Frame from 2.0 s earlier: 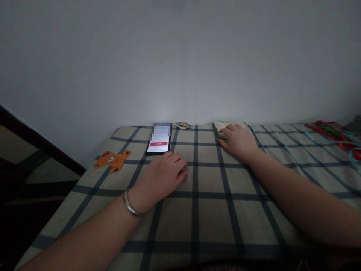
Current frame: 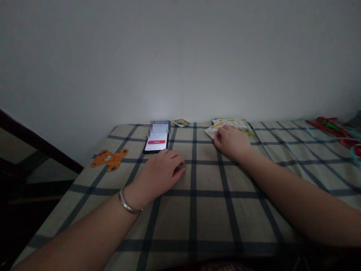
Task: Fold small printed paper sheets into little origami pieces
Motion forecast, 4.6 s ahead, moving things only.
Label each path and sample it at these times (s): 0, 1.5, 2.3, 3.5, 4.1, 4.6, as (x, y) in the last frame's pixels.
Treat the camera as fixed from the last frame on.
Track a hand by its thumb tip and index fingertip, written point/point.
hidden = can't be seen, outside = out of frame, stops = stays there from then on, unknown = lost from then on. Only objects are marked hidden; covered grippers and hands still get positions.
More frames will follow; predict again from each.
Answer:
green-edged printed paper sheet: (219, 132) (198, 152) (197, 152) (190, 151) (186, 152) (187, 151)
small bunch of printed calendar sheets: (220, 132) (199, 153) (199, 152) (202, 148) stops
printed calendar sheet: (227, 128) (223, 135) stops
left hand: (183, 169)/(183, 166) (184, 167)/(184, 163) (182, 166)/(182, 158) (184, 164)/(186, 162) (179, 166)/(182, 164) (179, 166)/(181, 164)
right hand: (214, 137)/(219, 136) (201, 167)/(202, 168) (201, 165)/(200, 166) (202, 164)/(201, 164) (212, 168)/(204, 156) (212, 163)/(202, 150)

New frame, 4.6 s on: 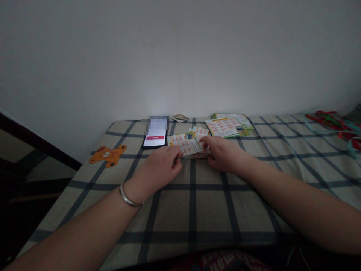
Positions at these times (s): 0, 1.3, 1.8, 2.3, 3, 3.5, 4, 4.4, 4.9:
small bunch of printed calendar sheets: (202, 143) (203, 139) (202, 138) (206, 134) (214, 128) (218, 127) (219, 127) (220, 125) (221, 125)
right hand: (211, 157)/(201, 144) (212, 145)/(204, 143) (208, 148)/(204, 146) (216, 137)/(207, 128) (225, 127)/(217, 126) (217, 133)/(216, 126) (216, 136)/(212, 130) (217, 134)/(215, 135) (217, 134)/(215, 136)

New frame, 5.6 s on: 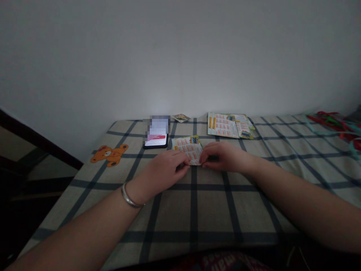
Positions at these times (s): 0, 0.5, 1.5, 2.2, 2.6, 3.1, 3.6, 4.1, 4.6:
green-edged printed paper sheet: (189, 151) (191, 161) (193, 172) (191, 170) (192, 168) (193, 165) (196, 164) (195, 162) (195, 160)
left hand: (186, 167)/(186, 168) (193, 172)/(192, 170) (181, 163)/(171, 162) (179, 166)/(173, 161) (177, 158)/(176, 161) (179, 153)/(178, 156) (188, 163)/(186, 152) (186, 159)/(188, 152) (186, 157)/(187, 150)
right hand: (204, 166)/(203, 165) (211, 176)/(204, 178) (208, 179)/(209, 179) (201, 168)/(201, 169) (200, 163)/(200, 163) (201, 160)/(202, 160) (203, 155)/(203, 155) (203, 154)/(203, 154) (204, 151)/(202, 148)

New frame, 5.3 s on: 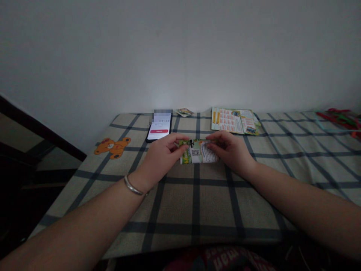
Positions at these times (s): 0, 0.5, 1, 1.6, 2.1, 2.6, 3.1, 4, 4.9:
left hand: (189, 147)/(190, 140) (188, 146)/(190, 138) (187, 144)/(189, 139) (183, 141)/(185, 136) (184, 148)/(186, 146) (182, 146)/(186, 142) (179, 141)/(182, 135) (181, 141)/(184, 142) (186, 149)/(189, 146)

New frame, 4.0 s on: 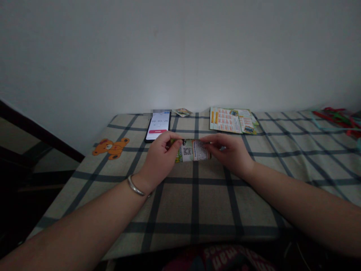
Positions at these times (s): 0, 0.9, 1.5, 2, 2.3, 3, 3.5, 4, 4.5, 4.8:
left hand: (180, 141)/(182, 142) (184, 149)/(187, 146) (183, 151)/(187, 147) (185, 154)/(189, 156) (187, 159)/(190, 157) (186, 161)/(192, 160) (185, 166)/(197, 167) (182, 167)/(196, 168) (185, 167)/(193, 168) (186, 166)/(193, 166)
right hand: (205, 146)/(200, 143) (206, 144)/(201, 142) (206, 146)/(201, 145) (205, 148)/(199, 149) (202, 154)/(199, 151) (200, 158)/(200, 150) (200, 158)/(199, 150) (202, 167)/(198, 167) stops

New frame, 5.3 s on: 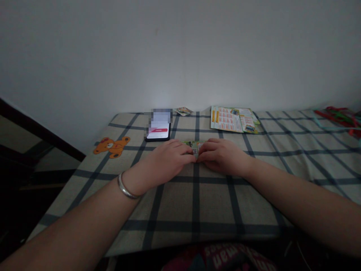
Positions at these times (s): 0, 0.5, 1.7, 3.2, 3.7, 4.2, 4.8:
green-edged printed paper sheet: (196, 151) (196, 151) (197, 151) (197, 151) (197, 150) (197, 150) (200, 161)
left hand: (186, 161)/(194, 162) (183, 161)/(194, 161) (174, 159)/(180, 165) (186, 159)/(192, 150) (188, 159)/(193, 143) (188, 156)/(191, 139) (187, 149)/(192, 143)
right hand: (204, 162)/(197, 163) (207, 163)/(201, 164) (221, 162)/(213, 165) (210, 162)/(206, 153) (209, 159)/(205, 145) (208, 158)/(201, 140) (204, 153)/(200, 147)

